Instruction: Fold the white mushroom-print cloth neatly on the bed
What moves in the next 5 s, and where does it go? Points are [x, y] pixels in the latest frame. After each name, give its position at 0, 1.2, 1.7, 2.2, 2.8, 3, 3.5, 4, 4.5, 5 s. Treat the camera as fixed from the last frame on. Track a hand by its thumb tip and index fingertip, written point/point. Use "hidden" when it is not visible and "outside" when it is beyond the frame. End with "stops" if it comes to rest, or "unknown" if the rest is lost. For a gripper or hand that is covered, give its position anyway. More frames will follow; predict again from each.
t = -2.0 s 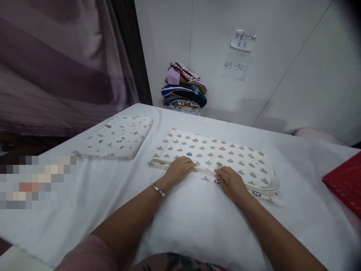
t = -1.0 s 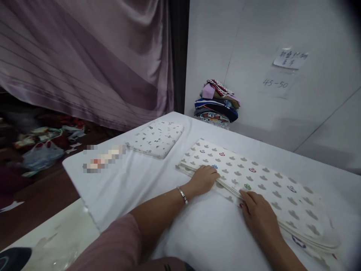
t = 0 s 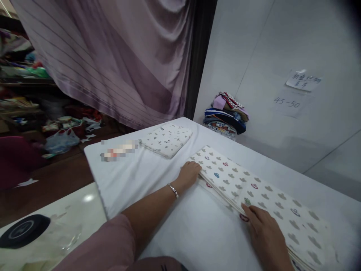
white mushroom-print cloth: [246, 192] [243, 186] [234, 182] [240, 183] [237, 184] [238, 185] [244, 190] [249, 193] [248, 196] [250, 197]
left hand: [195, 173]/[201, 172] [183, 170]/[189, 169] unknown
right hand: [252, 221]/[241, 207] [246, 215]/[236, 204] outside/[301, 246] outside [323, 255]/[338, 252] [332, 261]/[344, 251] [320, 254]/[321, 236] [255, 230]/[249, 212] [221, 198]/[218, 194] [224, 202]/[217, 192]

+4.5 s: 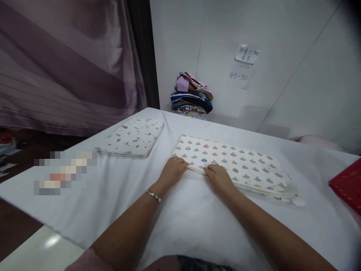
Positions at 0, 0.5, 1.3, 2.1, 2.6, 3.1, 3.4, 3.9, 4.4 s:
left hand: [188, 168]/[189, 167] [185, 171]/[187, 170] [192, 159]/[189, 149] [196, 148]/[193, 140] [196, 147]/[192, 141] unknown
right hand: [207, 175]/[203, 172] [210, 176]/[202, 171] [232, 166]/[233, 157] [253, 160]/[257, 154] [261, 163]/[260, 158] [253, 167]/[253, 161] [234, 168]/[233, 160] [199, 172]/[196, 164] [179, 175]/[173, 167]

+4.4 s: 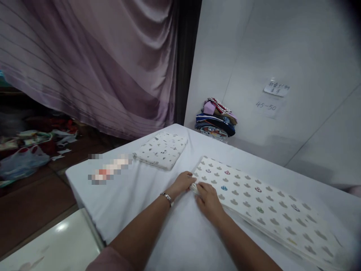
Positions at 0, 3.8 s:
white mushroom-print cloth: [250, 199] [238, 190]
right hand: [199, 196]/[194, 186] [337, 252]/[343, 261]

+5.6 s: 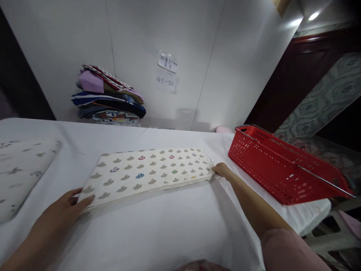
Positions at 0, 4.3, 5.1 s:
right hand: [212, 169]/[215, 171] [202, 179]/[199, 177] [202, 180]/[197, 178]

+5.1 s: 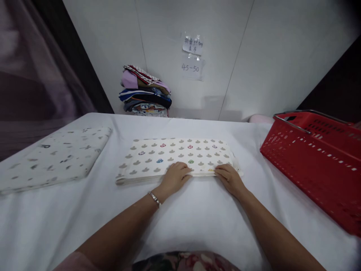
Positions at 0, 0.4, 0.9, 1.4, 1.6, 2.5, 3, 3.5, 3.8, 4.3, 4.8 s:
right hand: [218, 174]/[212, 171] [216, 174]/[211, 171] [217, 175]/[212, 173] [216, 175]/[212, 172] [216, 174]/[212, 172] [216, 176]/[211, 173] [217, 174]/[212, 170] [216, 173]/[212, 170] [216, 170]/[212, 168] [216, 174]/[211, 172] [225, 172]/[220, 165]

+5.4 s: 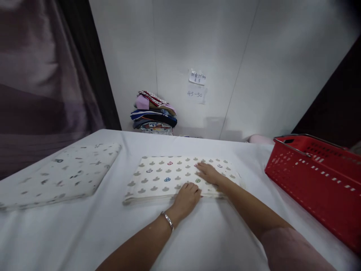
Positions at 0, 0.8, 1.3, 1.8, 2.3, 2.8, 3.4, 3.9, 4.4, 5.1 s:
white mushroom-print cloth: [183, 177] [183, 175] [183, 175] [182, 175] [182, 174] [182, 174] [183, 174] [188, 177] [194, 180] [191, 181]
left hand: [200, 195]/[199, 195] [200, 193]/[199, 194] [199, 194]/[198, 194] [199, 194]/[198, 195] [199, 194]/[198, 194] [199, 194]/[198, 193] [197, 193]/[200, 192] [197, 195]/[200, 194] [196, 197]/[198, 196] [128, 203]/[132, 195]
right hand: [199, 173]/[195, 167] [181, 172]/[179, 163] [186, 169]/[184, 161] [205, 166]/[204, 159] [216, 166]/[216, 160] [230, 170]/[231, 165] [236, 179]/[239, 182] [242, 182]/[242, 182] [236, 186]/[236, 175] [197, 205]/[192, 193]

